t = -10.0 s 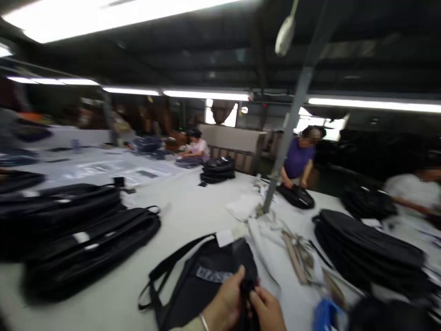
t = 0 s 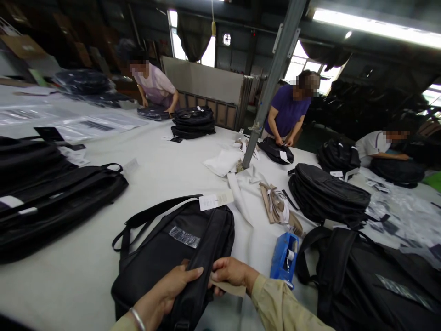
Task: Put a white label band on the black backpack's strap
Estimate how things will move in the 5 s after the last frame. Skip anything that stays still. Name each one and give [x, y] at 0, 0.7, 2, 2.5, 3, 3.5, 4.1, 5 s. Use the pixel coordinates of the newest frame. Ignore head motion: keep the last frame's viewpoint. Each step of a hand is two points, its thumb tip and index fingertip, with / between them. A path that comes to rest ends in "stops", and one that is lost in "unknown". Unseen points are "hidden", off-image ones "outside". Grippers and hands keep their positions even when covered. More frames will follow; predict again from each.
white paper label band: [219, 285] [214, 270] [193, 265] [201, 271] [197, 268] [192, 266] [199, 264] [200, 264]
left hand: [207, 267]/[203, 272] [203, 265]/[204, 275] [199, 264]/[197, 275] [200, 267]/[196, 279] [198, 266]/[200, 274] [195, 265]/[199, 273] [199, 259]/[199, 268] [208, 266]/[206, 268]
right hand: [214, 282]/[211, 279] [218, 266]/[221, 273] [194, 260]/[183, 243] [192, 266]/[195, 263] [188, 270]/[193, 266] [200, 282]/[196, 270] [210, 258]/[210, 275] [207, 270]/[208, 268]

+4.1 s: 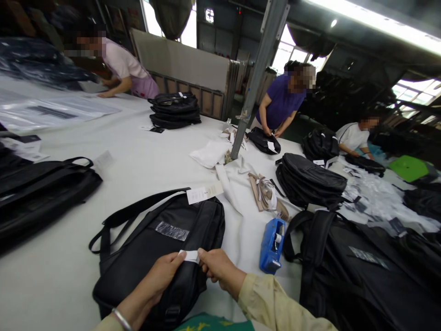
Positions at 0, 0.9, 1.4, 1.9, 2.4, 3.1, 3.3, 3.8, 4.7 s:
black backpack: [164, 250] [163, 248] [178, 232] [179, 232] [163, 248] [161, 253] [162, 251] stops
white paper label band: [189, 257] [192, 261] [200, 258] [200, 259] [196, 262] [189, 261] [191, 259] [194, 257] [197, 260]
piece of clear tape: hidden hidden hidden [276, 264] [234, 272] [201, 259] [201, 258] [200, 256] hidden
left hand: [189, 252]/[189, 261] [198, 258]/[197, 260] [199, 254]/[196, 256] [198, 253]/[194, 257] [200, 256]/[198, 258] [198, 257]/[196, 261] [197, 256]/[195, 260] [195, 258]/[196, 258] [203, 259]/[204, 261]
right hand: [201, 249]/[201, 266] [198, 261]/[199, 259] [283, 246]/[280, 250] [276, 268]/[276, 271] [234, 269]/[232, 274] [201, 262]/[205, 267] [205, 264]/[204, 269] [203, 263]/[200, 261] [205, 254]/[205, 264]

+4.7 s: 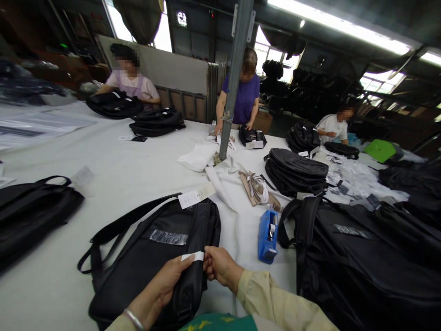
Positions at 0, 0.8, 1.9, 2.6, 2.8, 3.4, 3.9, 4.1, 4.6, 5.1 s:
black backpack: [160, 256] [159, 269] [167, 257] [168, 245] [167, 245] [178, 239] [180, 236] stops
white paper label band: [193, 257] [192, 259] [193, 230] stops
left hand: [200, 257]/[202, 260] [197, 292]/[196, 301] [130, 319]/[159, 278] unknown
right hand: [203, 253]/[203, 263] [196, 255]/[176, 274] [176, 313]/[175, 295] [189, 280]/[190, 266] [195, 278]/[193, 267] [204, 270]/[200, 262] outside/[148, 305] [141, 303]/[134, 285] [164, 306]/[163, 297] [206, 271]/[203, 256]

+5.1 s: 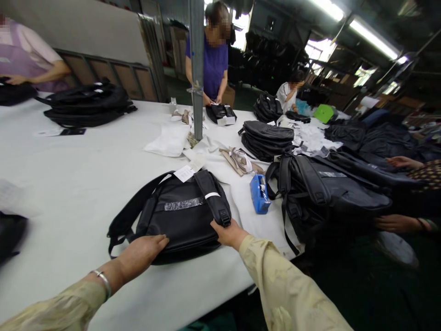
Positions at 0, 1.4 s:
left hand: [154, 246]/[170, 242] [176, 255]/[194, 243]
right hand: [218, 236]/[211, 226] [203, 257]/[190, 246]

